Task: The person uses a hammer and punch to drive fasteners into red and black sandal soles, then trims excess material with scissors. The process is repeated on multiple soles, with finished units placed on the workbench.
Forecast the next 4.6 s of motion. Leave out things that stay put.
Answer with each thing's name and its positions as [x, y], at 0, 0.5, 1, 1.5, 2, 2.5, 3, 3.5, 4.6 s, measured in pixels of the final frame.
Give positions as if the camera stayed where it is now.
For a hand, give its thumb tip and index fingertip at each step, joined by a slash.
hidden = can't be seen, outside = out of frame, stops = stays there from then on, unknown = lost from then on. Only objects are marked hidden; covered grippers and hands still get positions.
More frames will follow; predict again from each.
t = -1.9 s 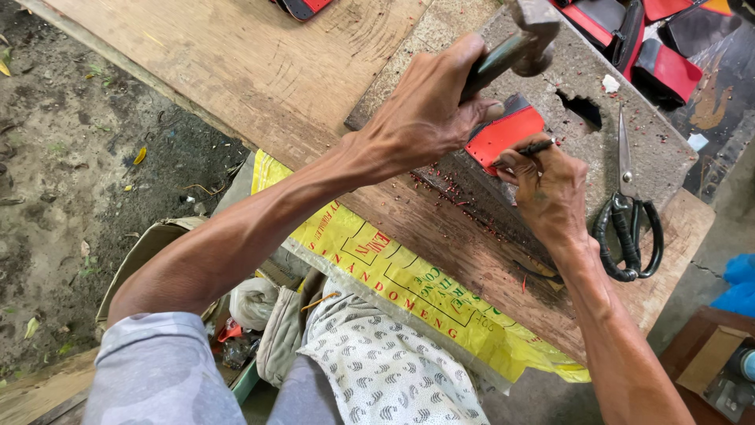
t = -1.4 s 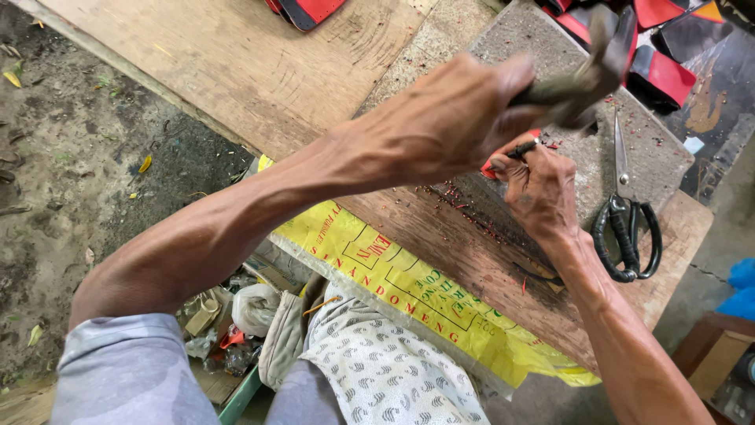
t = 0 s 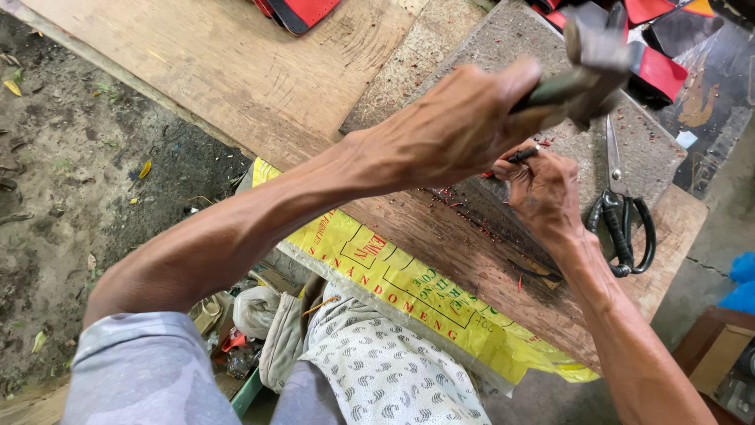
claw hammer: [560, 89] [589, 53] [434, 130] [446, 99] [447, 97] [423, 69] [446, 77] [474, 88] [488, 103]
metal punch: [520, 155] [542, 133] [565, 111] [579, 167] [504, 137] [494, 137] [499, 136] [504, 135] [504, 146]
red and black sole piece: [495, 165] [494, 148] [493, 139] [493, 151] [474, 143] [457, 154] stops
left hand: [553, 116]/[527, 113] [570, 100]/[561, 98] [444, 149]/[437, 145] [460, 136]/[455, 93] [468, 132]/[452, 92] [441, 99]/[416, 85] [486, 115]/[475, 112] [469, 115]/[445, 105] [481, 130]/[450, 128]
right hand: [497, 157]/[504, 159] [502, 153]/[504, 159] [545, 106]/[545, 119] [561, 159]/[558, 164] [488, 136]/[490, 141] [479, 137]/[483, 143] [475, 138]/[484, 148] [493, 137]/[495, 140] [497, 141]/[494, 142]

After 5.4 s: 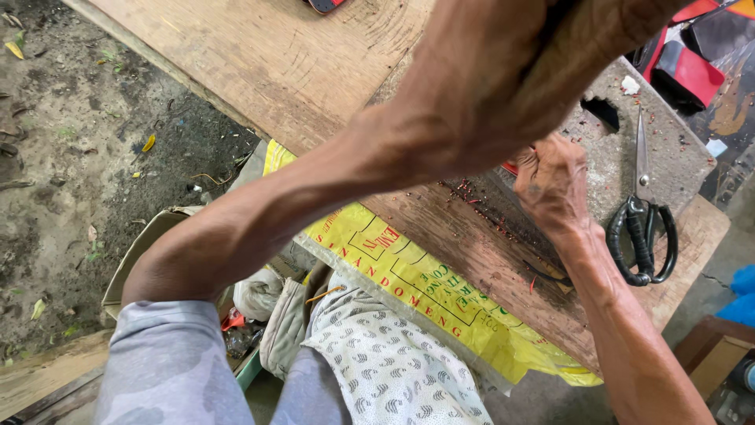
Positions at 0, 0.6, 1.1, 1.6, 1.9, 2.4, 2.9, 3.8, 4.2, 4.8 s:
claw hammer: [528, 94] [531, 98] [556, 79] [558, 113] [485, 79] [490, 56] [467, 43] [494, 67] [485, 45] [561, 68]
metal punch: [536, 138] [542, 138] [536, 140] [552, 141] [562, 142] [603, 163] [582, 165] [531, 131] [531, 126] [525, 122]
red and black sole piece: [511, 166] [511, 166] [511, 166] [511, 166] [516, 140] [527, 106] [506, 112] [497, 118] [493, 135] [493, 135]
left hand: [571, 120]/[553, 105] [527, 125]/[488, 115] [547, 103]/[526, 89] [537, 125]/[510, 130] [499, 109]/[484, 90] [496, 82]/[488, 63] [486, 79]/[468, 54] [482, 98]/[474, 74] [491, 90]/[468, 52] [560, 69]/[545, 58]
right hand: [518, 139]/[521, 154] [527, 138]/[526, 136] [521, 142]/[519, 149] [528, 143]/[525, 144] [553, 136]/[548, 144] [588, 140]/[575, 137] [561, 165]/[546, 170] [520, 125]/[517, 134] [518, 124]/[517, 131] [508, 124]/[509, 138]

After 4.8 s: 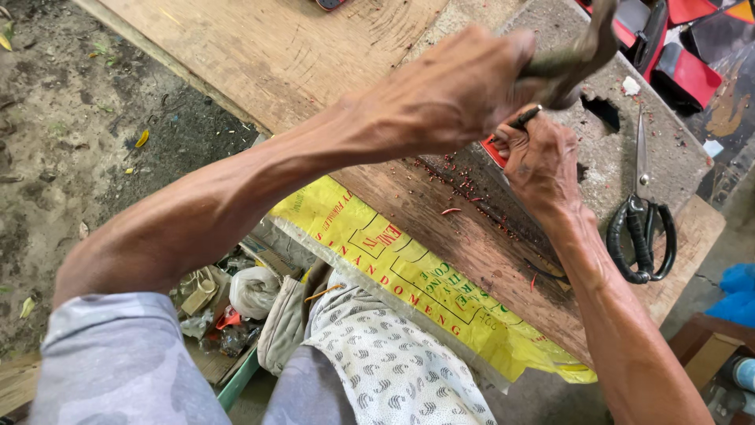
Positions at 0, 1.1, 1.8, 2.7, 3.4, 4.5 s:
claw hammer: [560, 64] [521, 67] [548, 91] [573, 50] [539, 85] [587, 91]
metal punch: [521, 119] [530, 128] hidden [530, 135] [530, 136] hidden
left hand: [560, 65]/[544, 54] [522, 96]/[495, 82] [536, 112]/[510, 107] [561, 89]/[543, 64] [531, 111]/[500, 101] [580, 105]/[549, 98]
right hand: [505, 121]/[505, 135] [517, 126]/[517, 131] [508, 129]/[512, 137] [515, 134]/[512, 145] [518, 130]/[523, 133] [526, 141]/[517, 148]

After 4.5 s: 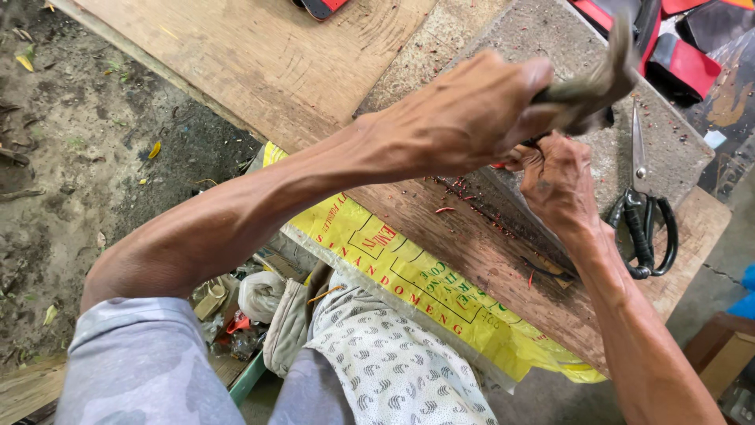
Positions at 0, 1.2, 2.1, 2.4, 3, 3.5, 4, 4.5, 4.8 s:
claw hammer: [572, 92] [473, 89] [465, 90] [467, 87] [474, 72] [473, 55] [534, 81] [533, 87] [512, 69]
metal punch: hidden [537, 129] [565, 146] [579, 141] [525, 131] [522, 128] stops
red and black sole piece: [501, 163] [501, 126] [506, 128] [500, 124] [480, 132] stops
left hand: [565, 107]/[537, 100] [476, 110]/[464, 103] [475, 113]/[472, 89] [476, 122]/[468, 84] [486, 96]/[465, 88] [497, 81]/[462, 74] [533, 92]/[504, 81] [502, 103]/[490, 102] [507, 99]/[479, 96]
right hand: [521, 142]/[513, 150] [518, 127]/[530, 143] [561, 138]/[552, 144] [571, 134]/[567, 135] [512, 124]/[510, 134] [510, 122]/[502, 128] [505, 120]/[505, 131] [498, 122]/[501, 128] [508, 117]/[509, 119]

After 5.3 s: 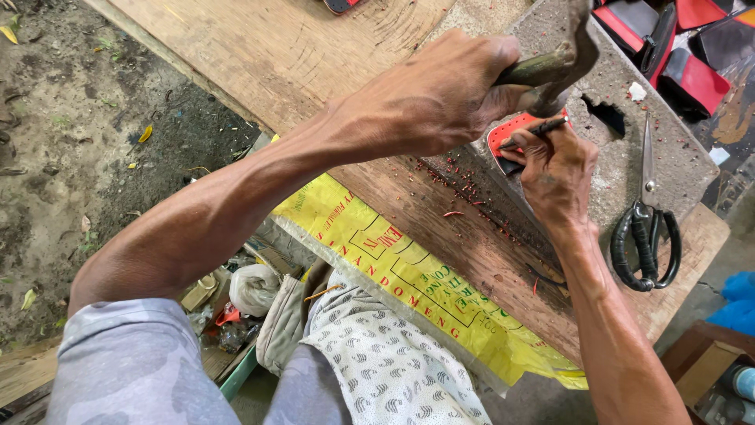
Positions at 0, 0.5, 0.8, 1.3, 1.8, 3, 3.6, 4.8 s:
claw hammer: [537, 68] [594, 44] [559, 97] [481, 110] [471, 109] [655, 46] [492, 119] [476, 109]
metal punch: [537, 131] [527, 129] [537, 133] [555, 139] [544, 146] hidden [550, 137] [541, 151]
left hand: [532, 98]/[499, 87] [545, 99]/[525, 96] [523, 98]/[526, 109] [478, 121]/[460, 117] [459, 125]/[446, 111] [610, 86]/[635, 57] [484, 126]/[464, 125] [472, 126]/[453, 115]
right hand: [522, 126]/[519, 135] [513, 130]/[517, 142] [516, 135]/[516, 134] [542, 130]/[537, 139] [531, 143]/[527, 153] [523, 140]/[522, 155] [534, 133]/[535, 147] [526, 149]/[528, 157]

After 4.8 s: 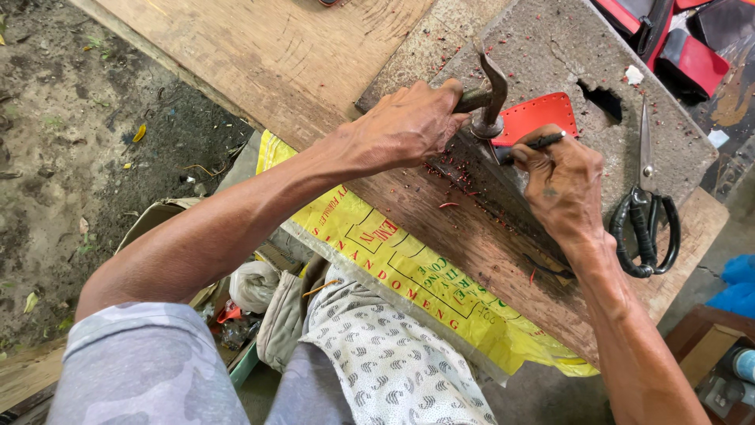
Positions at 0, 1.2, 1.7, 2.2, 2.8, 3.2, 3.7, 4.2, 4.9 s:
claw hammer: [470, 100] hidden [493, 116] [479, 112] [502, 101] [598, 64] [534, 87] [474, 80] [474, 80]
metal punch: [537, 143] [530, 142] [537, 144] [545, 139] [536, 140] [530, 134] [555, 134] [582, 133] [635, 178]
red and black sole piece: [532, 123] [532, 123] [532, 123] [532, 123] [532, 123] [532, 123] [532, 123] [573, 120] outside
left hand: [466, 118]/[446, 107] [577, 124]/[566, 102] [488, 121]/[468, 126] [478, 127]/[455, 120] [499, 109]/[480, 106] [588, 87]/[560, 66] [506, 109]/[495, 102] [523, 147]/[522, 131] outside
right hand: [521, 141]/[523, 148] [515, 146]/[521, 151] [517, 142]/[527, 149] [529, 135]/[527, 144] [513, 139]/[520, 146] [511, 136]/[520, 146] [517, 137]/[529, 137] [575, 136]/[567, 140] [660, 165]/[626, 170]

